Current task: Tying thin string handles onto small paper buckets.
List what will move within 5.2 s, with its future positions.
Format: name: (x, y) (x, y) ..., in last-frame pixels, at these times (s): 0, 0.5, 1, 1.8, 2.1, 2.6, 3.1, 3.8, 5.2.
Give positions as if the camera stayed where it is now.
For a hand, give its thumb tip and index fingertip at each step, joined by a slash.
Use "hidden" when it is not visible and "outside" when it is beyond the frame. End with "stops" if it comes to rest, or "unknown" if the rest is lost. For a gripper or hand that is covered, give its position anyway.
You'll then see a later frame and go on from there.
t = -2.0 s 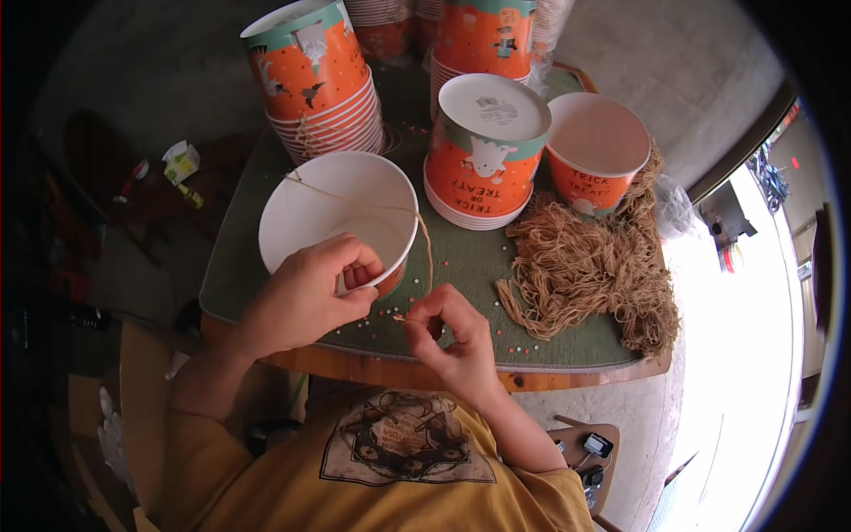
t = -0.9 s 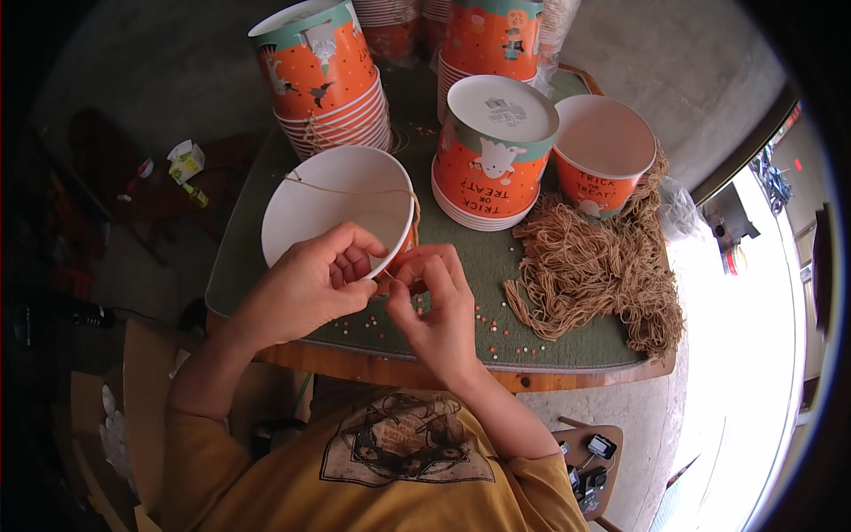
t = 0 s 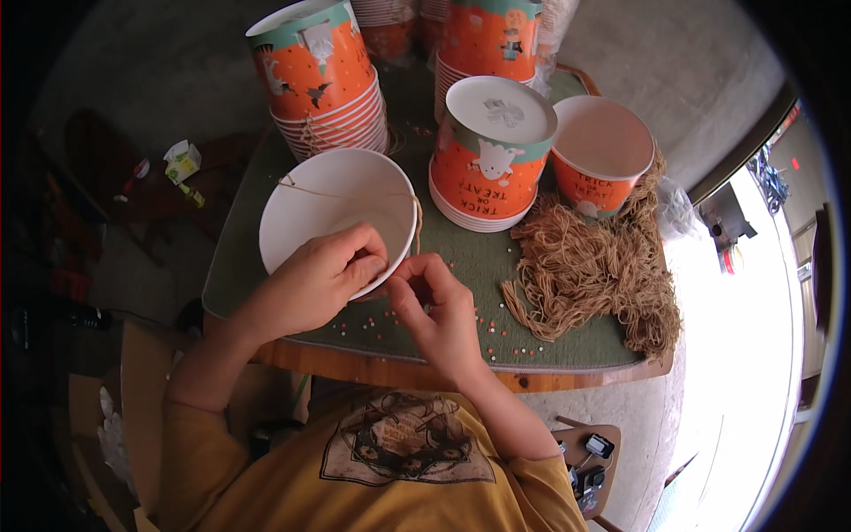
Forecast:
thin twine string: (407, 197) (417, 201) (393, 195) (406, 218) (411, 225) (422, 241) (307, 216) (321, 214) (327, 219)
left hand: (379, 264)/(373, 266) (382, 245)/(388, 234) (397, 252)/(407, 239) (411, 251)/(413, 266) (410, 249)/(412, 265) (411, 252)/(406, 270) (400, 260)/(411, 255) (395, 265)/(403, 246) (396, 280)/(396, 268)
right hand: (392, 287)/(404, 284) (396, 255)/(395, 256) (422, 242)/(415, 242) (433, 236)/(436, 236) (438, 266)/(443, 261) (417, 275)/(435, 273) (399, 288)/(401, 277) (413, 275)/(423, 262) (413, 282)/(423, 276)

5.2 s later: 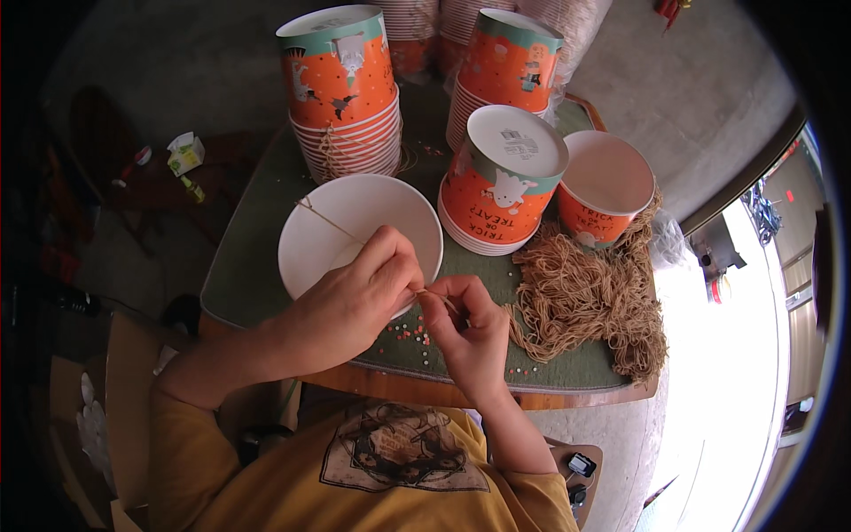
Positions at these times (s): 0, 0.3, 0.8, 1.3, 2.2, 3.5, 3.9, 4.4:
orange Halloween paper bucket: (358, 239) (358, 239) (358, 239) (358, 239) (358, 239) (358, 239) (355, 240) (395, 231)
thin twine string: (344, 233) (344, 233) (339, 232) (341, 227) (354, 237) (372, 253) (373, 255) (430, 268)
left hand: (409, 298)/(411, 286) (402, 293)/(404, 284) (400, 292)/(398, 283) (415, 295)/(415, 275) (419, 299)/(429, 270) (367, 286)/(373, 275) (373, 333)/(380, 328) (347, 290)/(357, 296)
right hand: (423, 300)/(432, 295) (420, 302)/(430, 298) (411, 308)/(425, 303) (430, 291)/(438, 289) (432, 306)/(440, 293) (404, 330)/(411, 325) (388, 353)/(391, 340) (379, 359)/(379, 351)

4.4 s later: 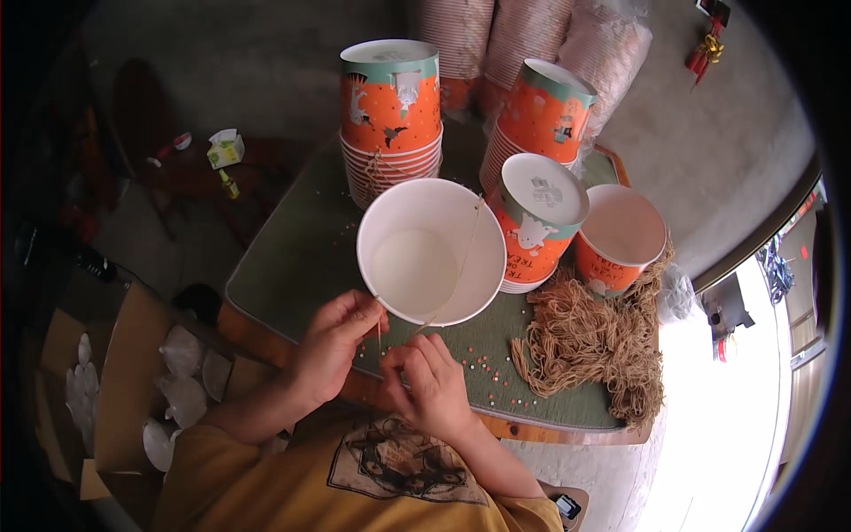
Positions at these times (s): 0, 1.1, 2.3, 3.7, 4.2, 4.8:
orange Halloween paper bucket: (431, 253) (396, 42) (400, 91) (396, 95) stops
thin twine string: (449, 295) (336, 123) (376, 155) stops
left hand: (375, 302)/(382, 309) (350, 123)/(322, 57) (368, 120)/(347, 79) (362, 122)/(348, 78) unknown
right hand: (393, 369)/(395, 361) (488, 37)/(473, 26) (452, 106)/(453, 104) (442, 114)/(449, 112) (441, 117)/(444, 113) (403, 220)/(418, 187)

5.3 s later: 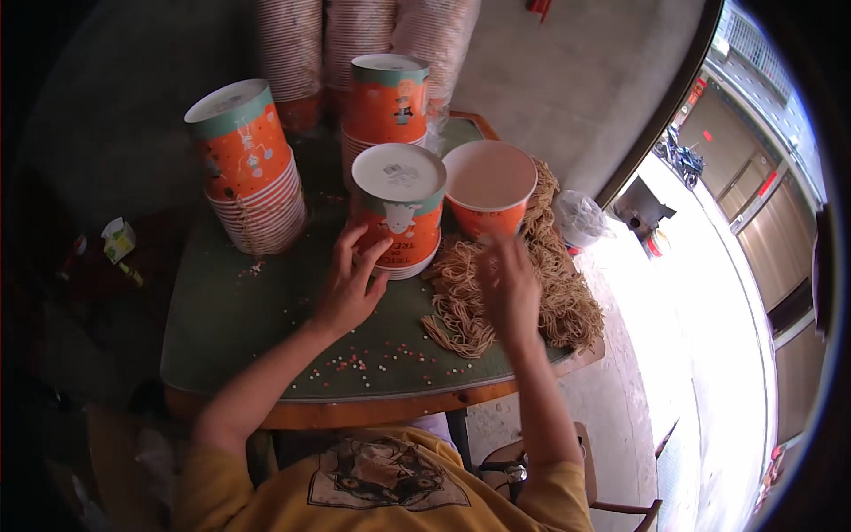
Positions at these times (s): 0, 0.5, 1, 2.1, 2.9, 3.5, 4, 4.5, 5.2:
orange Halloween paper bucket: (488, 188) (503, 179) (335, 270) (312, 304) (312, 304) (311, 293) (314, 287) stops
thin twine string: hidden hidden hidden (380, 384) (430, 375) (443, 368) (357, 338) (355, 332) (442, 368)
left hand: (382, 274)/(388, 239) (391, 258)/(414, 226) (303, 360)/(320, 347) (350, 398)/(347, 389) (328, 419)/(309, 414) (318, 349)/(319, 337) (325, 334)/(327, 323) (330, 335)/(332, 322) (355, 333)/(349, 330)
right hand: (479, 264)/(485, 229) (535, 262)/(538, 252) (504, 339)/(490, 325) (405, 387)/(401, 373) (349, 418)/(349, 402) (362, 373)/(367, 368) (363, 348)/(372, 348) (363, 339)/(374, 341) (365, 341)/(377, 343)

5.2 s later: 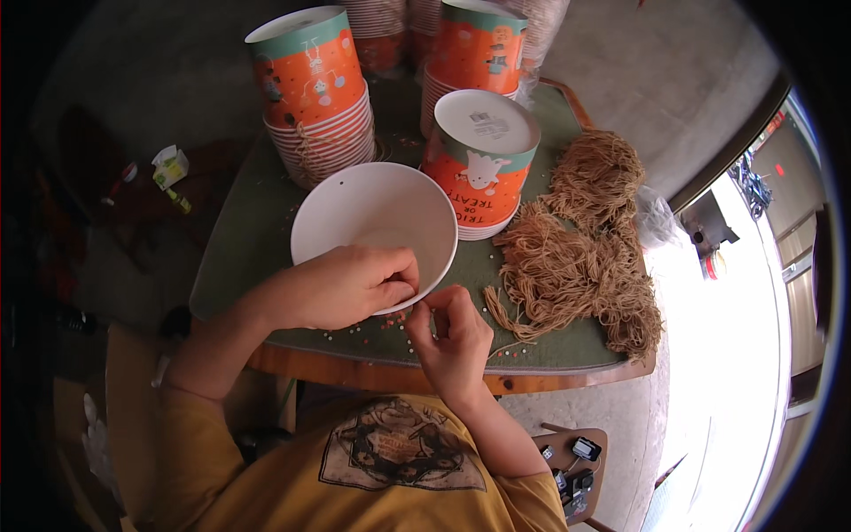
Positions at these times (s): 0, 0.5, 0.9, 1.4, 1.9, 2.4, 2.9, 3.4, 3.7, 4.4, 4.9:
orange Halloween paper bucket: (375, 234) (357, 207) stops
thin twine string: (497, 350) (429, 256) (424, 237) (439, 240) (452, 244) (447, 243) (437, 243) (453, 262) (450, 256) (428, 264) (437, 276)
left hand: (409, 293)/(402, 288) (409, 256)/(410, 245) (429, 266)/(439, 236) (437, 250)/(439, 249) (442, 249)/(437, 259) (429, 247)/(440, 249) (420, 248)/(430, 239) (422, 260)/(441, 235) (417, 260)/(439, 234) (411, 258)/(410, 248) (409, 265)/(413, 256)
right hand: (417, 303)/(431, 308) (429, 268)/(438, 263) (431, 247)/(431, 248) (453, 208)/(438, 210) (451, 265)/(462, 264) (431, 276)/(442, 264) (436, 281)/(432, 254) (437, 267)/(451, 250) (434, 265)/(444, 263) (426, 275)/(439, 269) (422, 281)/(436, 272)

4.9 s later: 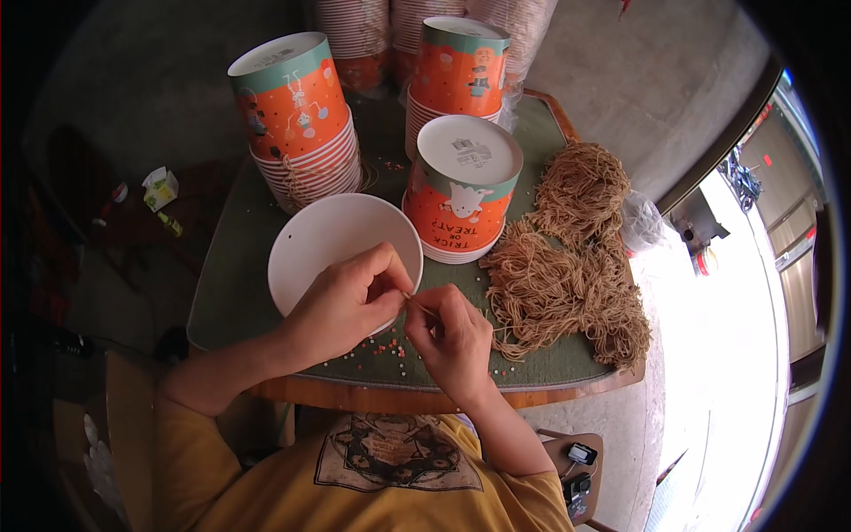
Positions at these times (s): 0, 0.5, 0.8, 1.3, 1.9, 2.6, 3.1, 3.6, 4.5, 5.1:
thin twine string: (423, 307) (423, 307) (435, 293) (431, 294) (431, 294) (422, 298) (418, 306) (431, 291) (414, 302) (416, 303)
left hand: (396, 297)/(399, 290) (394, 294)/(400, 285) (402, 294)/(406, 285) (399, 304)/(404, 290) (401, 288)/(405, 296) (397, 296)/(395, 286) (394, 301)/(395, 292) (404, 302)/(410, 281) (404, 305)/(414, 268) (405, 307)/(415, 268)
right hand: (410, 311)/(422, 304) (408, 311)/(421, 303) (415, 299)/(424, 297) (417, 298)/(423, 298) (417, 299)/(418, 302) (409, 304)/(416, 303) (409, 309)/(420, 307) (422, 294)/(423, 298) (423, 298)/(418, 294) (425, 310)/(422, 300)

